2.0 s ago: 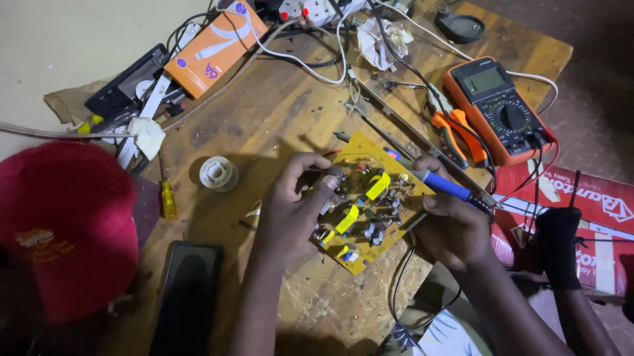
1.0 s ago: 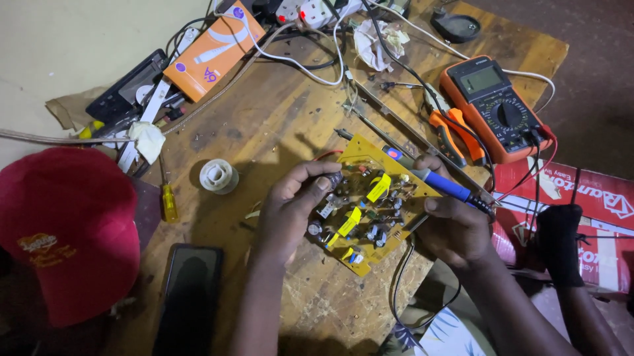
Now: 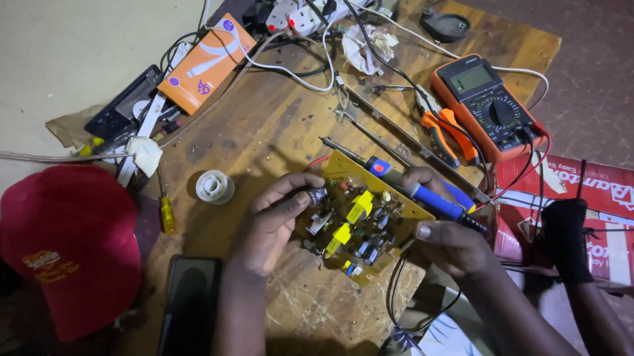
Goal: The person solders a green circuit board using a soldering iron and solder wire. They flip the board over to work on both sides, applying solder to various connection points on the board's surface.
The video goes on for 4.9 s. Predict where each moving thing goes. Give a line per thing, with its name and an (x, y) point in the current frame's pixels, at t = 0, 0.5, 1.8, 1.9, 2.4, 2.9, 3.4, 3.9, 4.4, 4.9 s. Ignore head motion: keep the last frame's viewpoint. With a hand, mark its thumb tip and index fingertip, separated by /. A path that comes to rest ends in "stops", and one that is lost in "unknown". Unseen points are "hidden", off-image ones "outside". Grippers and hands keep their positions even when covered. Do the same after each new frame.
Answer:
green and yellow circuit board: (364, 218) (363, 214) (382, 227) (381, 223) (389, 210) (390, 206) stops
blue soldering iron: (406, 185) (405, 175) (416, 195) (417, 194) (420, 184) (422, 181) stops
left hand: (305, 197)/(320, 179) (319, 190)/(327, 176) (316, 216)/(317, 205) (316, 211)/(320, 199) (333, 196)/(327, 183) (336, 194)/(332, 185) (334, 190)/(332, 179) (341, 191)/(335, 179) stops
right hand: (420, 230)/(407, 173) (417, 201)/(402, 159) (444, 244)/(429, 195) (445, 243)/(430, 195) (443, 227)/(428, 187) (443, 226)/(429, 186) (446, 223)/(431, 184) (442, 223)/(428, 184) (436, 229)/(428, 193) (440, 221)/(428, 183)

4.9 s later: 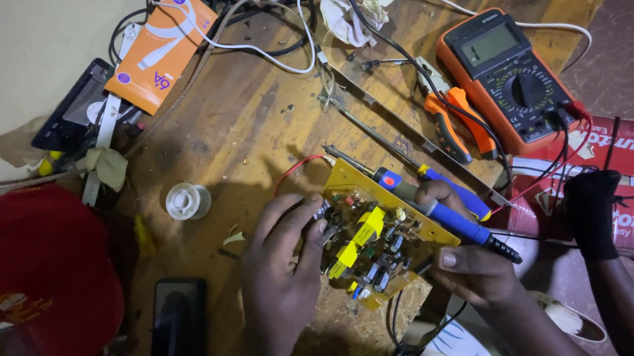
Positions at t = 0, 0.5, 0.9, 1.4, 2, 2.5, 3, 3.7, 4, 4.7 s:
green and yellow circuit board: (379, 234) (377, 239) (365, 251) (366, 255) (366, 254) (368, 258) (328, 254) (313, 227) (323, 214) (323, 218)
blue soldering iron: (417, 197) (416, 203) (411, 212) (412, 216) (410, 213) (407, 214) (386, 255) (340, 265) (423, 238) (386, 241)
left hand: (319, 224)/(317, 199) (323, 227)/(320, 206) (328, 240)/(316, 226) (320, 237)/(323, 206) (322, 243)/(320, 201) (323, 230)/(332, 224) (276, 244)/(261, 216) (278, 221)/(274, 186) (280, 219)/(281, 184) (285, 225)/(286, 189)
right hand: (442, 259)/(427, 203) (438, 266)/(424, 212) (426, 275)/(416, 220) (432, 270)/(418, 218) (430, 262)/(413, 212) (433, 267)/(414, 216) (391, 315)/(399, 292) (349, 310)/(334, 278) (472, 239)/(443, 241) (407, 257)/(385, 222)

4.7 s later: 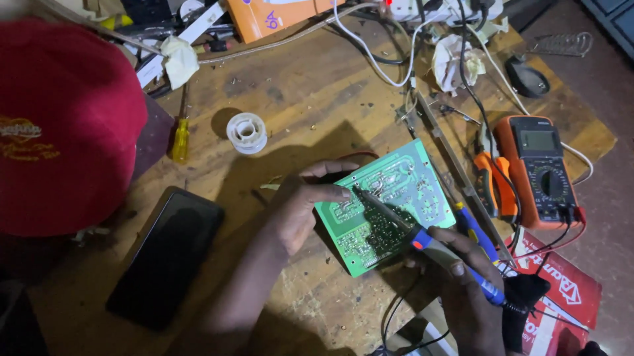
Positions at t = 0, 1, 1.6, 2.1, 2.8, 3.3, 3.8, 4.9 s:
green and yellow circuit board: (385, 208) (386, 211) (387, 213) (388, 215) (388, 216) (387, 216) (402, 228) (457, 262)
blue soldering iron: (434, 248) (429, 252) (426, 256) (427, 257) (426, 261) (431, 260) (527, 225) (492, 202)
left hand: (351, 198)/(357, 169) (351, 186)/(356, 171) (353, 188)/(356, 172) (358, 200)/(355, 176) (356, 203)/(352, 176) (355, 204)/(350, 180) (380, 221)/(377, 194) (436, 282)/(451, 261)
right hand: (456, 266)/(434, 234) (448, 273)/(436, 244) (439, 280)/(430, 256) (439, 281)/(429, 257) (436, 286)/(424, 257) (443, 285)/(432, 258) (516, 243)/(521, 232) (482, 242)/(489, 203)

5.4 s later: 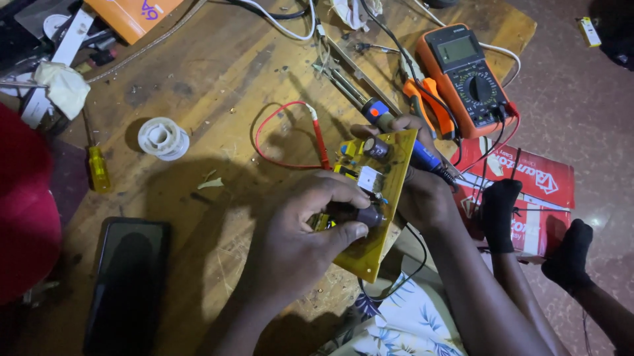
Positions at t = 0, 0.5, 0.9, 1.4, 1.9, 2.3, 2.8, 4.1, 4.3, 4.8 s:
green and yellow circuit board: (374, 200) (374, 199) (377, 200) (377, 201) (373, 195) (324, 164) (315, 186) stops
blue soldering iron: (391, 126) (393, 127) (394, 127) (393, 130) (393, 128) (396, 124) (381, 186) (356, 207) (371, 193) (369, 188)
left hand: (360, 228)/(363, 209) (361, 232)/(363, 217) (365, 230)/(374, 219) (369, 226)/(378, 218) (399, 263)/(365, 226) (302, 204)/(296, 180) (273, 167)/(273, 154) (276, 174)/(276, 154) stops
right hand: (391, 171)/(396, 128) (393, 171)/(395, 130) (386, 167)/(395, 133) (389, 172)/(391, 138) (391, 170)/(393, 137) (395, 155)/(395, 124) (403, 191)/(383, 172) (373, 225)/(357, 205) (392, 202)/(376, 184) (390, 196)/(375, 173)

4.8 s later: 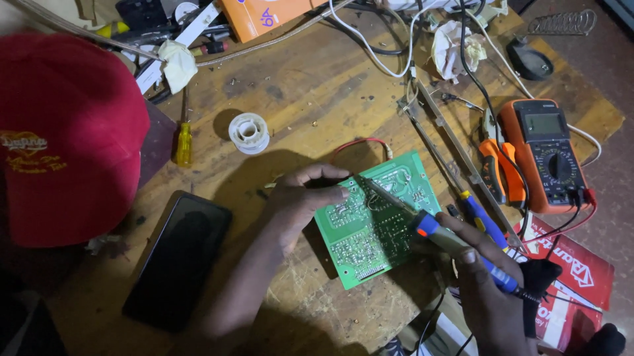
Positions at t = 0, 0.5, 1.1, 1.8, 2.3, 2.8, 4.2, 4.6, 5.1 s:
green and yellow circuit board: (379, 219) (374, 217) (372, 214) (316, 154) (191, 102) (264, 177) (398, 232) stops
blue soldering iron: (438, 234) (443, 235) (523, 220) (521, 225) (458, 226) hidden (410, 147) (442, 152) (425, 150)
white solder wire spool: (249, 133) (249, 133) (249, 133) (249, 133) (249, 133) hidden (361, 164) (363, 179) (357, 190)
left hand: (347, 195)/(348, 175) (344, 195)/(345, 174) (341, 187)/(342, 168) (254, 138)/(242, 126) (105, 99)/(89, 88) (188, 130)/(181, 119) (383, 206)/(371, 149) (392, 207)/(381, 157) (373, 224)/(378, 178)
right hand: (465, 250)/(444, 221) (475, 252)/(447, 215) (533, 234)/(524, 214) (531, 252)/(524, 222) (438, 256)/(443, 232) (316, 191)/(324, 126) (385, 192)/(384, 157) (404, 172)/(409, 150) (393, 172)/(399, 144)

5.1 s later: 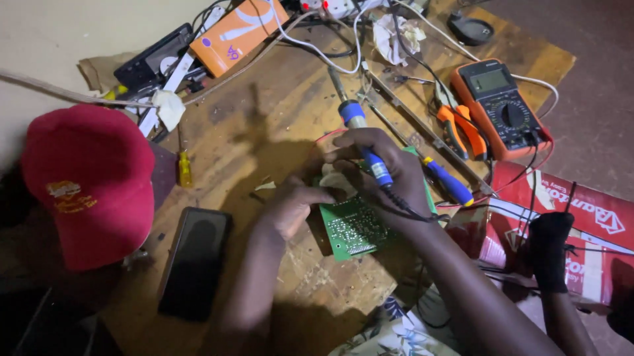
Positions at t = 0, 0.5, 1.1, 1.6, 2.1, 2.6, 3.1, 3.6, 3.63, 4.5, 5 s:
blue soldering iron: (360, 131) (365, 134) (368, 129) (399, 139) (389, 137) (401, 131) (447, 173) (443, 178) (443, 177) (437, 177) (433, 183)
white solder wire spool: (337, 182) (346, 180) (335, 174) (345, 170) (331, 165) (324, 157) (320, 155) stops
left hand: (346, 205)/(346, 165) (338, 183)/(341, 156) (328, 158)/(336, 153) (327, 159)/(334, 143) (345, 186)/(340, 149) (324, 152)/(336, 143) (314, 152)/(328, 151) (309, 151)/(333, 151) (309, 151)/(333, 151) (308, 149)/(330, 148) (305, 150)/(327, 146)
right hand: (339, 155)/(337, 130) (338, 167)/(340, 141) (340, 155)/(353, 120) (361, 156)/(371, 122) (357, 152)/(369, 123) (377, 140)/(380, 118) (469, 171)/(453, 165) (464, 181)/(447, 172) (465, 181)/(447, 172) (459, 179)/(440, 169) (453, 185)/(440, 185)

